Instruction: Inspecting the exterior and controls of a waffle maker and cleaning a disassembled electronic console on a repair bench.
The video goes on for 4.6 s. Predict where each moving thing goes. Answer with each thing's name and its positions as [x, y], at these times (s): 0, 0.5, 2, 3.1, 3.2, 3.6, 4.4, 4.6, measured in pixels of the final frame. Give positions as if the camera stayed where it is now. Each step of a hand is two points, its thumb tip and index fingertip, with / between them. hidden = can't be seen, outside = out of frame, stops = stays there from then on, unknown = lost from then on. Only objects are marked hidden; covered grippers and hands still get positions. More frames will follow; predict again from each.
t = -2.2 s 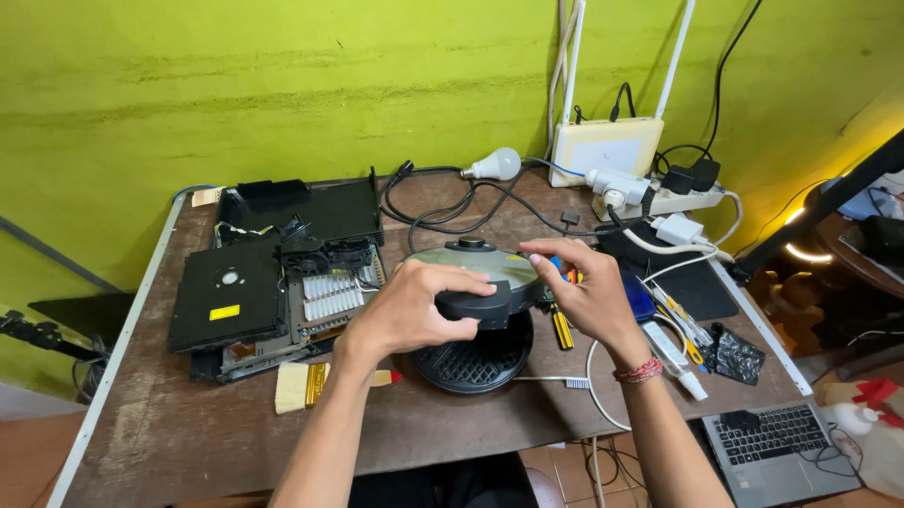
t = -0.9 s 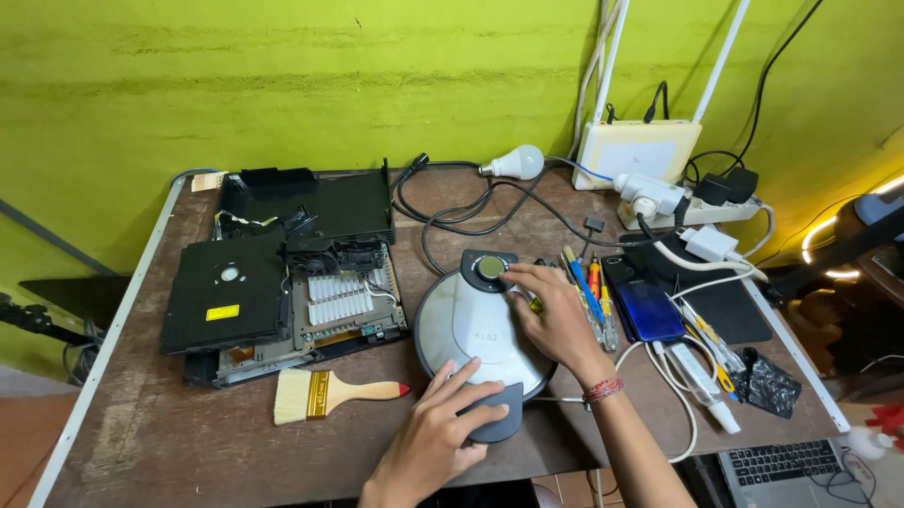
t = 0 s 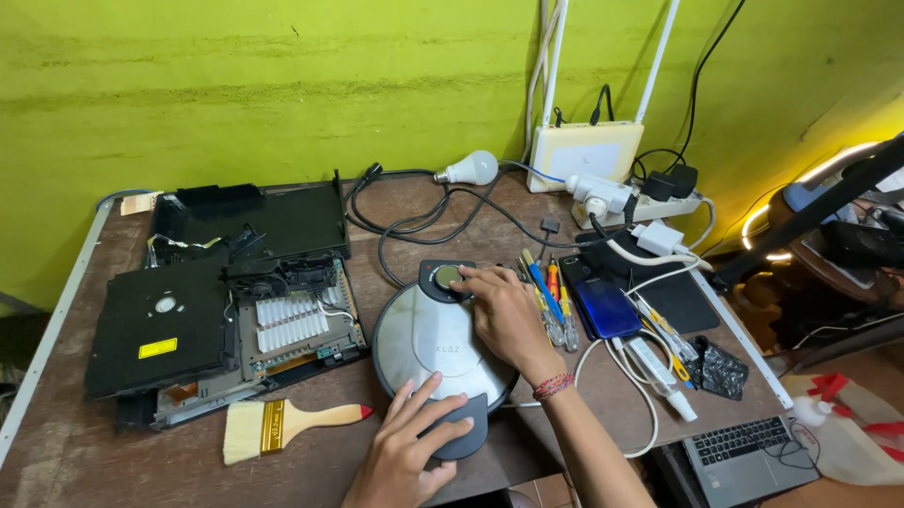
round silver and black waffle maker: [444, 350] [447, 351] [449, 370] [447, 381] [449, 382] [450, 381] [446, 367] [446, 365]
left hand: [446, 457]/[467, 429] [471, 462]/[471, 432] [466, 487]/[453, 419] [468, 489]/[454, 443] [470, 496]/[459, 442] [465, 488]/[465, 440] [478, 493]/[456, 425] [475, 487]/[453, 437]
right hand: [481, 303]/[451, 285] [458, 271]/[475, 252] [441, 306]/[457, 252] [441, 362]/[462, 273] [446, 362]/[464, 272] [450, 357]/[462, 270] [441, 307]/[447, 259] [441, 298]/[446, 264]

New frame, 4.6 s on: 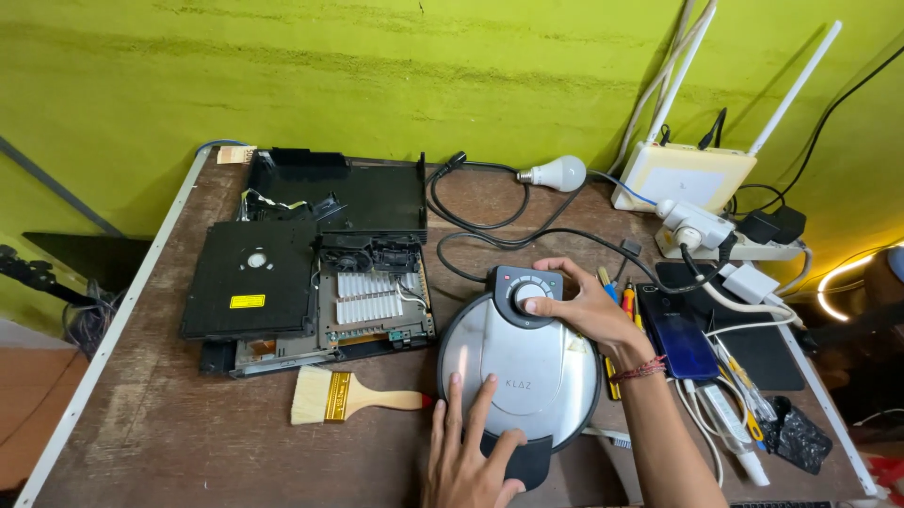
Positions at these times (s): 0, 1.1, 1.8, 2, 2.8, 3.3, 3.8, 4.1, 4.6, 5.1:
round silver and black waffle maker: [517, 373] [515, 386] [526, 403] [526, 403] [528, 408] [527, 409] [547, 405] [571, 374] [566, 393] [563, 407]
left hand: [524, 499]/[514, 446] [520, 505]/[512, 468] [529, 385]/[467, 300] [532, 382]/[496, 302] [540, 380]/[507, 308] [535, 382]/[506, 312] [548, 412]/[528, 312] [559, 432]/[543, 310] [557, 456]/[535, 328] [550, 479]/[529, 349]
right hand: [527, 305]/[532, 270] [527, 349]/[537, 274] [535, 371]/[556, 276] [541, 376]/[560, 280] [547, 371]/[574, 289] [544, 373]/[573, 293] [560, 409]/[621, 290] [561, 421]/[651, 300] [553, 451]/[633, 333] [552, 465]/[635, 357]

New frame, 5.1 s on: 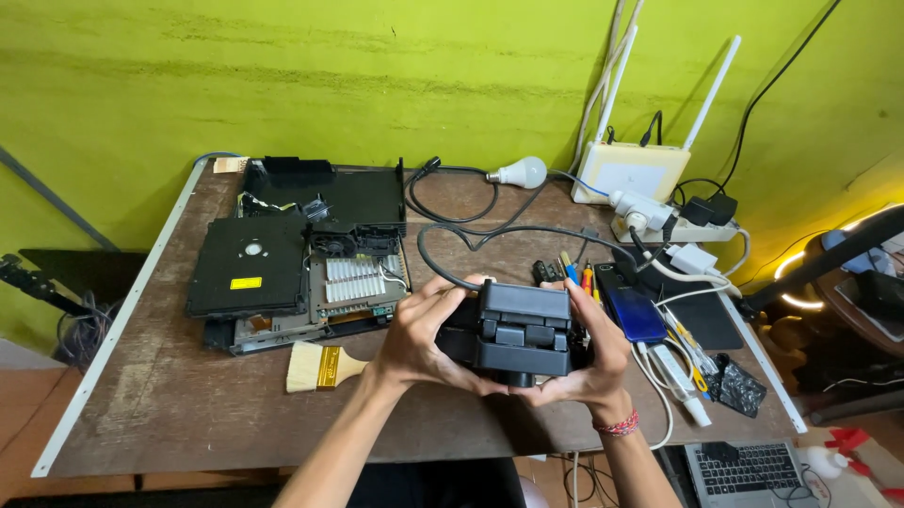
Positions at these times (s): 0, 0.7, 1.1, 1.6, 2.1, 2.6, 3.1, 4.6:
round silver and black waffle maker: [514, 333] [504, 326] [494, 340] stops
left hand: [506, 391]/[484, 287] [525, 277]/[499, 241] [511, 292]/[486, 260] [509, 294]/[470, 262] [507, 308]/[510, 277] [510, 310]/[515, 275] [531, 301]/[492, 290] [513, 308]/[504, 280]
right hand: [510, 385]/[569, 289] [530, 281]/[547, 226] [514, 292]/[528, 249] [516, 296]/[532, 249] [548, 267]/[529, 248] [557, 259]/[534, 251] [560, 257]/[532, 251] [564, 260]/[534, 252]

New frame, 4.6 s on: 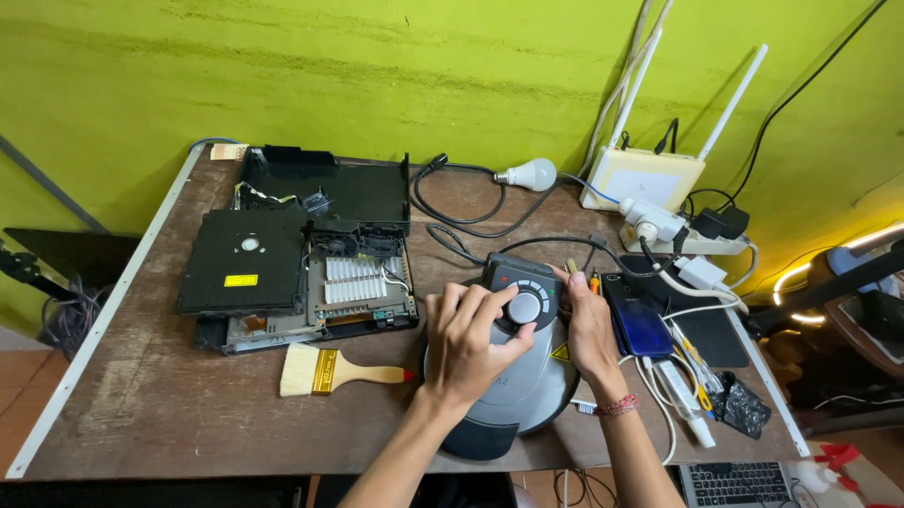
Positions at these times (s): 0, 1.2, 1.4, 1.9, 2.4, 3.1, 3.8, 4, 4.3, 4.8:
round silver and black waffle maker: [503, 360] [503, 359] [502, 356] [500, 345] [498, 339] [494, 336] [489, 315] stops
left hand: [522, 322]/[515, 293] [529, 324]/[505, 299] [533, 312]/[500, 292] [514, 316]/[491, 271] [512, 304]/[485, 257] [508, 298]/[494, 274] [681, 274]/[689, 238] [680, 268]/[691, 220] stops
right hand: [576, 272]/[544, 262] [576, 269]/[544, 260] [569, 268]/[537, 259] [516, 257]/[515, 283] [499, 251]/[509, 280] [525, 273]/[533, 264] [699, 264]/[703, 259] [698, 246]/[706, 241] [700, 230]/[697, 220] [702, 235]/[694, 219]

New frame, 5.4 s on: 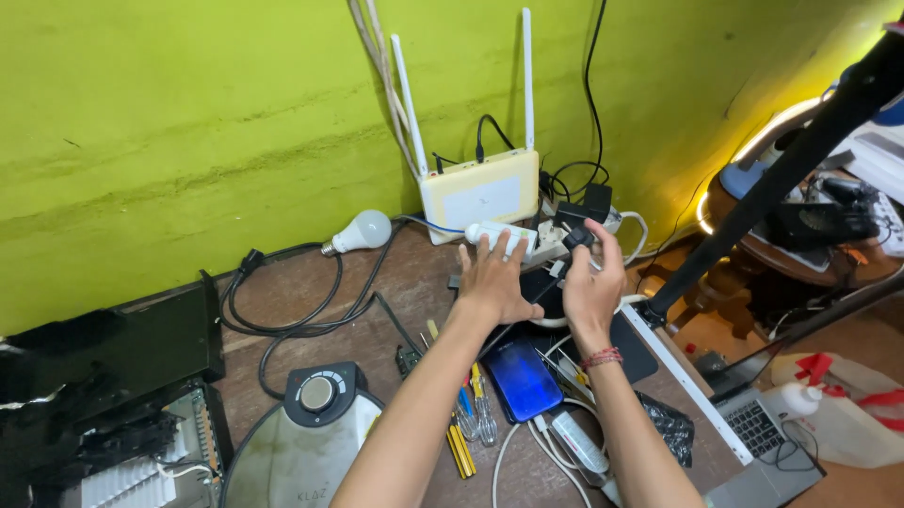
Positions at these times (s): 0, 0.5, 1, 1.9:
black power plug with cord: [578, 238] [507, 195] [373, 303] [314, 371]
left hand: [539, 315]/[523, 242] [357, 273]/[367, 269] [267, 362]/[278, 350] [289, 505]/[295, 463]
right hand: [580, 250]/[584, 217] [492, 213]/[521, 177] [356, 310]/[396, 291] outside/[292, 468]

